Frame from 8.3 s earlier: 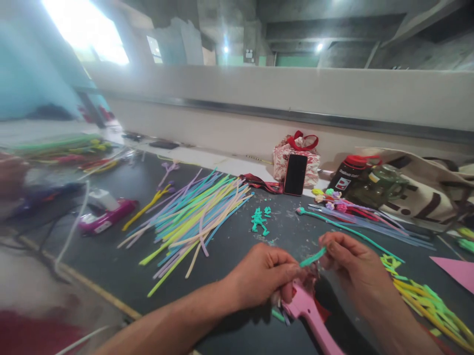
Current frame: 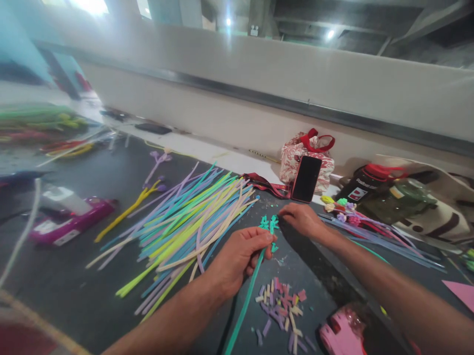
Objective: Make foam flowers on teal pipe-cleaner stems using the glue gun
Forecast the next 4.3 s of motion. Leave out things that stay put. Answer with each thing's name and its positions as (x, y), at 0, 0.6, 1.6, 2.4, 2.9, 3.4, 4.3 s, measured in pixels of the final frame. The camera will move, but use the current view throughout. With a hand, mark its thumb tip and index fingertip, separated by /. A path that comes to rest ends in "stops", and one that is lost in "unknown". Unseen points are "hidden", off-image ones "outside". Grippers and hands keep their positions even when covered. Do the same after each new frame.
long teal pipe-cleaner stem: (249, 294) (251, 290) (262, 324) (257, 329) (253, 325) (244, 326) (234, 333)
short teal pipe-cleaner piece: hidden (288, 225) (313, 274) (304, 277) (306, 275) (294, 246) (297, 252)
left hand: (275, 238)/(274, 247) (277, 242)/(276, 252) (302, 279)/(295, 289) (305, 290)/(298, 298) (301, 281)/(295, 288) (289, 254)/(285, 263) (287, 254)/(286, 263)
right hand: (282, 217)/(280, 216) (289, 226)/(289, 228) (320, 271)/(321, 281) (308, 277)/(310, 286) (314, 274)/(319, 285) (298, 246)/(302, 252) (304, 253)/(302, 256)

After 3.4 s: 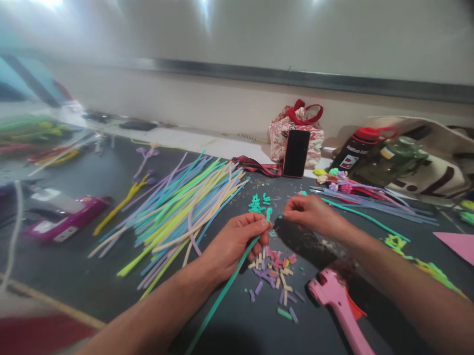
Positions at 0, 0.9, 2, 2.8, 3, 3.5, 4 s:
long teal pipe-cleaner stem: (228, 285) (221, 292) (216, 295) (219, 302) (230, 298) stops
short pink pipe-cleaner piece: hidden hidden hidden (282, 242) (281, 239) (279, 241) (284, 252)
left hand: (271, 221)/(269, 229) (270, 222)/(269, 230) (270, 223)/(267, 232) (276, 230)/(272, 239) (282, 238)/(273, 241) (284, 245)/(273, 243) (287, 252)/(279, 251)
right hand: (285, 215)/(289, 220) (290, 221)/(289, 224) (284, 211)/(280, 206) (283, 243)/(286, 250) (285, 236)/(289, 244) (280, 239)/(284, 246) (284, 241)/(287, 252)

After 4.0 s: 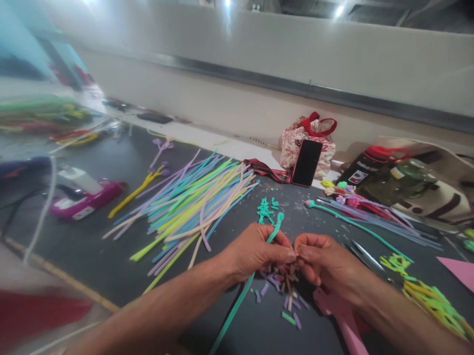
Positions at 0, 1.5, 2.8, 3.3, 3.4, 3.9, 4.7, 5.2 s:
long teal pipe-cleaner stem: (244, 292) (224, 311) (220, 311) (216, 314) (215, 314) (214, 316) (235, 300) (238, 301)
short pink pipe-cleaner piece: (296, 256) (302, 266) (303, 260) (303, 261) (302, 262) (301, 263) (304, 259) (304, 258)
left hand: (299, 257)/(290, 254) (294, 267)/(298, 293) (301, 258)/(296, 267) (299, 263)/(301, 265) (297, 263)/(300, 266) (296, 263)/(301, 267) (301, 262)/(301, 269) (303, 264)/(300, 270)
right hand: (298, 246)/(298, 257) (309, 266)/(310, 277) (310, 262)/(312, 272) (310, 261)/(313, 273) (310, 261)/(312, 274) (307, 261)/(312, 274) (309, 257)/(309, 267) (308, 256)/(309, 265)

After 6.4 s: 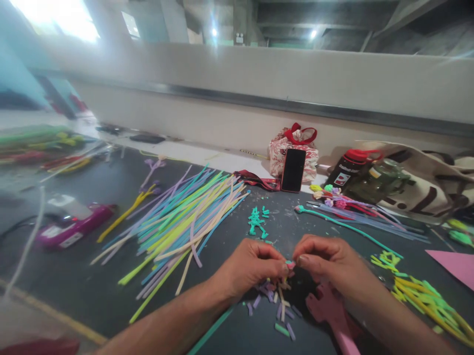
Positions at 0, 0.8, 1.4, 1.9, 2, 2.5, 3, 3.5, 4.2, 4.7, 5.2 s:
long teal pipe-cleaner stem: (226, 315) (232, 310) (227, 311) (227, 310) (227, 312) (233, 315) (238, 312) (239, 312) (236, 310) (245, 300) (244, 302)
short pink pipe-cleaner piece: (291, 265) (290, 267) (290, 273) (290, 278) (291, 276) (291, 272) (289, 265) (289, 264) (289, 265) (289, 256) (291, 254)
left hand: (296, 269)/(289, 276) (295, 270)/(289, 278) (293, 278)/(289, 281) (294, 281)/(290, 290) (293, 279)/(289, 291) (294, 276)/(288, 287) (291, 265)/(287, 277) (292, 263)/(287, 276) (297, 268)/(287, 274) (291, 261)/(284, 271) (292, 267)/(287, 268)
right hand: (296, 260)/(296, 269) (294, 264)/(299, 276) (294, 272)/(300, 279) (295, 275)/(300, 282) (295, 275)/(301, 282) (291, 269)/(298, 276) (292, 261)/(299, 271) (291, 258)/(298, 269) (289, 258)/(300, 270) (303, 243)/(302, 260) (291, 270)/(282, 247)

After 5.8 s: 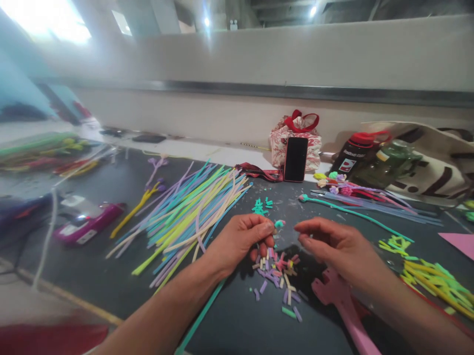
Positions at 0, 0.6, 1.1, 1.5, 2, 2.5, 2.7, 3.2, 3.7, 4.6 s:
long teal pipe-cleaner stem: (221, 285) (230, 271) (205, 270) (202, 272) (213, 279) (224, 286) (220, 295) (213, 305) (211, 309) (222, 297)
short pink pipe-cleaner piece: (282, 223) (300, 213) (247, 189) (247, 193) (255, 201) (274, 210) (277, 214) (275, 221) stops
left hand: (276, 224)/(273, 238) (290, 217)/(287, 232) (242, 198)/(244, 209) (241, 201)/(244, 212) (248, 209)/(254, 218) (269, 221)/(273, 227) (272, 227)/(273, 231) (272, 233)/(272, 236) (275, 234)/(274, 239) (277, 236)/(270, 242)
right hand: (301, 240)/(295, 232) (280, 259)/(274, 247) (287, 203)/(287, 207) (280, 195)/(271, 193) (273, 207)/(268, 207) (290, 227)/(282, 227) (304, 235)/(296, 233) (284, 266)/(280, 267) (288, 261)/(284, 263) (294, 247)/(291, 249)

